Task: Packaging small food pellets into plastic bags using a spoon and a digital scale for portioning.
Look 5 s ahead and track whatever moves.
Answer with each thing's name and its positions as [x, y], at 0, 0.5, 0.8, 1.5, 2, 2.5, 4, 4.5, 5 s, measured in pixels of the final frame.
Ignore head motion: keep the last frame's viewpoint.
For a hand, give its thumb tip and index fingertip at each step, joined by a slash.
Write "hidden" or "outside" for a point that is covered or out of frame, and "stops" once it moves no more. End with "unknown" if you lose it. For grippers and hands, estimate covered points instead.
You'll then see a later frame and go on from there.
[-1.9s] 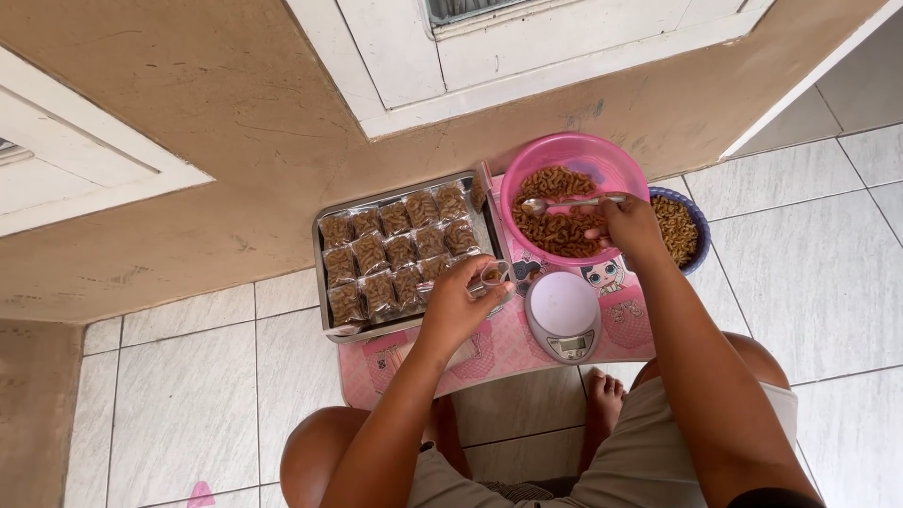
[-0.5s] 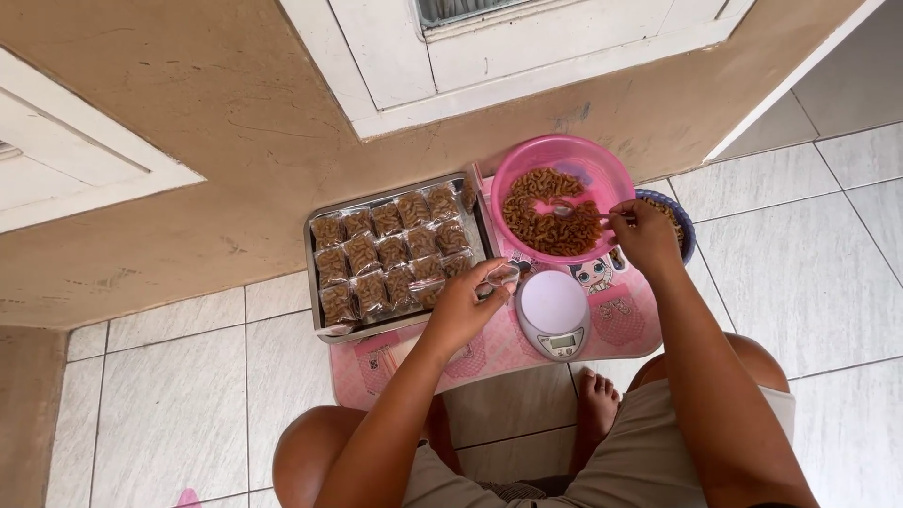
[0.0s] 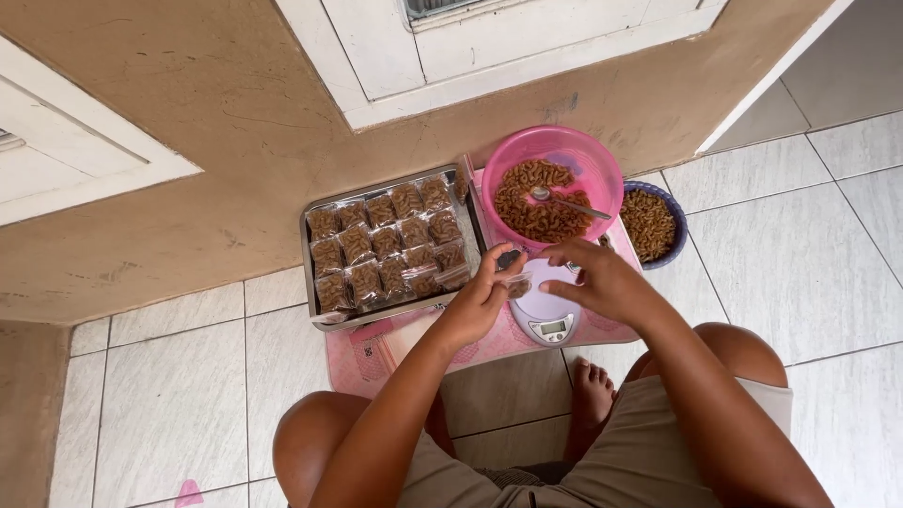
small clear zip bag: [514, 282] [544, 293] [539, 284] [539, 284] [539, 284] [539, 284] [530, 265] [513, 264] [505, 265]
left hand: [499, 292]/[513, 248] [527, 291]/[528, 274] [525, 287]/[523, 266] [492, 258]/[490, 235] [490, 258]/[487, 236] [492, 260]/[488, 236] [515, 267]/[527, 263] [525, 287]/[510, 255] [512, 283]/[502, 262]
right hand: [546, 285]/[537, 256] [553, 280]/[552, 276] [550, 274]/[551, 265] [555, 241]/[564, 247] [554, 239]/[562, 246] [555, 240]/[562, 246] [545, 269]/[542, 262] [530, 258]/[532, 253] [521, 252]/[517, 244]

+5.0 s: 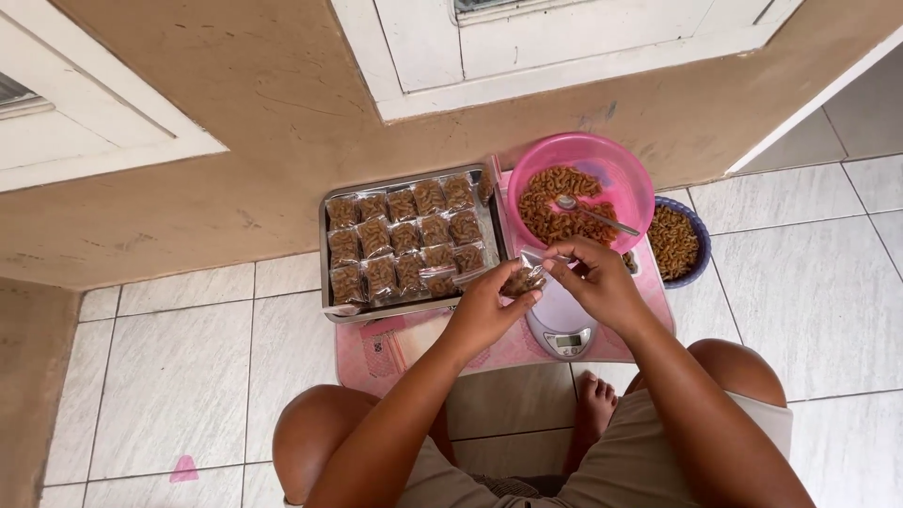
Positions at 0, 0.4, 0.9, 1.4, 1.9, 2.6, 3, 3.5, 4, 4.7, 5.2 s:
small clear zip bag: [528, 275] [527, 260] [539, 223] [525, 220] [511, 233] [513, 248] [515, 254] [509, 266] [511, 264] [517, 262] [518, 251]
left hand: [534, 295]/[525, 272] [540, 295]/[530, 278] [543, 269]/[532, 243] [523, 245]/[514, 239] [509, 243]/[504, 226] [503, 239]/[506, 239] [502, 245]/[506, 233] [495, 238]/[502, 231] [499, 244]/[506, 236] [498, 245]/[510, 236] [525, 282]/[509, 253]
right hand: [546, 264]/[543, 255] [530, 277]/[534, 238] [543, 226]/[545, 168] [532, 226]/[535, 176] [522, 230]/[517, 186] [522, 237]/[517, 192] [525, 244]/[517, 203] [519, 245]/[510, 227] [520, 243]/[516, 233] [523, 237]/[518, 232] [536, 231]/[531, 222]

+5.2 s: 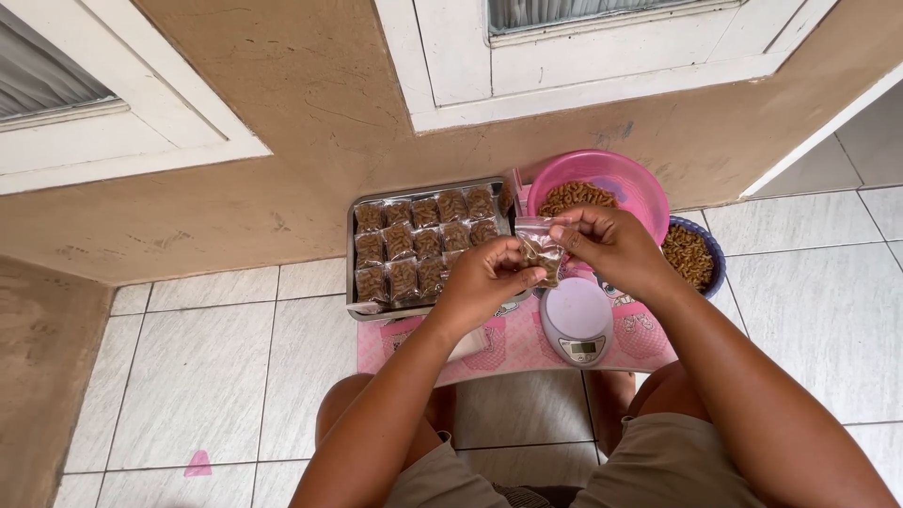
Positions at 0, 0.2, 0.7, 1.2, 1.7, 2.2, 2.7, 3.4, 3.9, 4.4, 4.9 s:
small clear zip bag: [539, 251] [536, 236] [531, 231] [529, 230] [525, 227] [523, 230] [524, 241] [528, 249] [519, 245] [516, 246] [513, 213]
left hand: [546, 278]/[531, 253] [545, 266]/[534, 252] [536, 266]/[528, 271] [540, 275]/[527, 259] [535, 271]/[523, 258] [536, 269]/[525, 264] [523, 243]/[521, 247] [529, 254]/[516, 213] [509, 230]/[515, 228] [513, 234]/[516, 233] [475, 214]/[475, 200]
right hand: [557, 233]/[552, 226] [541, 261]/[540, 226] [546, 259]/[546, 225] [538, 262]/[536, 226] [541, 265]/[544, 225] [544, 263]/[543, 219] [540, 260]/[549, 201] [539, 244]/[535, 229] [535, 228]/[529, 228] [521, 240]/[517, 231] [532, 212]/[535, 207]

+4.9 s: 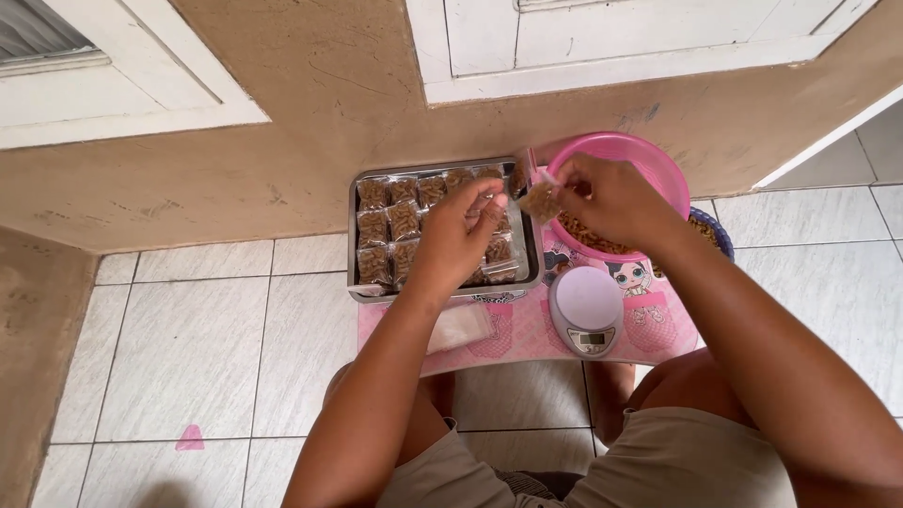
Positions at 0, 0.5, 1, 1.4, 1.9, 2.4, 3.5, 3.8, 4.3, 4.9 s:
small clear zip bag: [540, 199] [517, 161] [504, 172] [507, 171] [511, 169] hidden [518, 175] stops
left hand: [503, 199]/[501, 183] [472, 205]/[470, 178] [457, 199]/[452, 159] [461, 202]/[456, 161] [461, 199]/[455, 159] [457, 198]/[453, 158] [446, 275]/[447, 263] [436, 316]/[433, 304] [417, 337]/[413, 322] [427, 324]/[426, 314]
right hand: [559, 198]/[562, 193] [517, 164]/[520, 143] [520, 178]/[518, 180] [515, 180]/[511, 182] [511, 176]/[512, 158] [511, 179]/[511, 179] [620, 233]/[610, 200] [645, 250]/[643, 213] [655, 248]/[651, 211] [652, 244]/[648, 211]

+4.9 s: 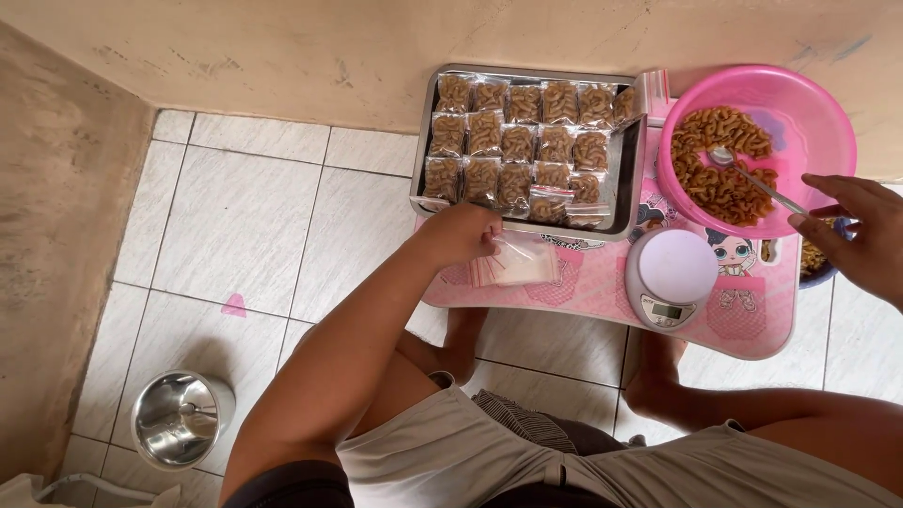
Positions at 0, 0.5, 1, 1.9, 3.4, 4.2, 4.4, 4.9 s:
small clear zip bag: [519, 258] [619, 208] [682, 188] [692, 223] [652, 244] [661, 245] [652, 243] [635, 204]
left hand: [494, 252]/[495, 241] [604, 229]/[599, 194] [675, 217]/[641, 139] [660, 250]/[660, 251] [681, 281]/[684, 221] [683, 281]/[701, 218] [672, 276]/[692, 219] [665, 232]/[659, 181]
right hand: [795, 219]/[806, 177] [676, 269]/[675, 251] [688, 208]/[676, 211] [678, 247]/[685, 246] [695, 272]/[672, 253] [690, 284]/[692, 270] [687, 284]/[692, 273] [818, 166]/[822, 143]

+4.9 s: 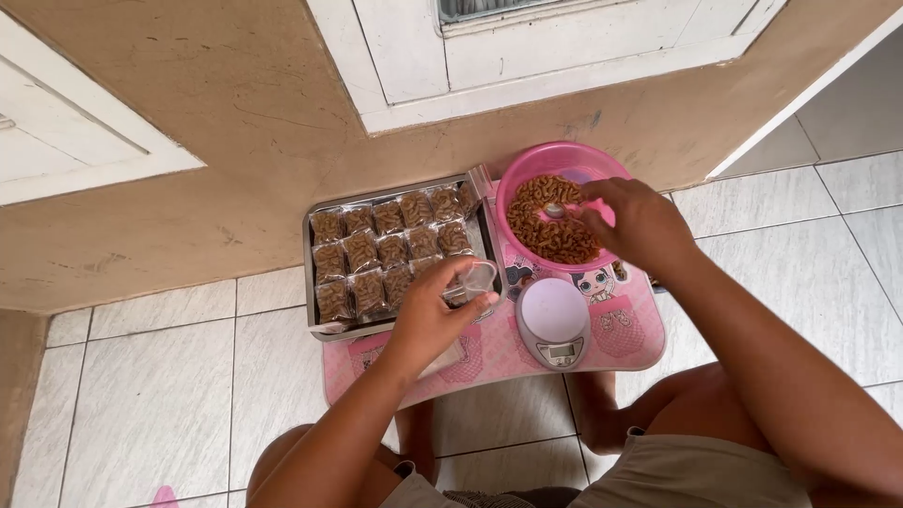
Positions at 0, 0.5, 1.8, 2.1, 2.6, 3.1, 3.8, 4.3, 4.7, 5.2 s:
metal spoon: [576, 214] [584, 221] [581, 210] [578, 210] [533, 247] [566, 200] [584, 216] [577, 211] [581, 209] [560, 222]
right hand: [589, 213]/[586, 196] [601, 233]/[600, 226] [607, 215]/[605, 213] [611, 216]/[610, 212] [573, 250]/[570, 242] [607, 207]/[603, 199] [597, 224]/[600, 222] [589, 225]/[592, 222] [603, 217]/[605, 216] [597, 229]/[596, 223]

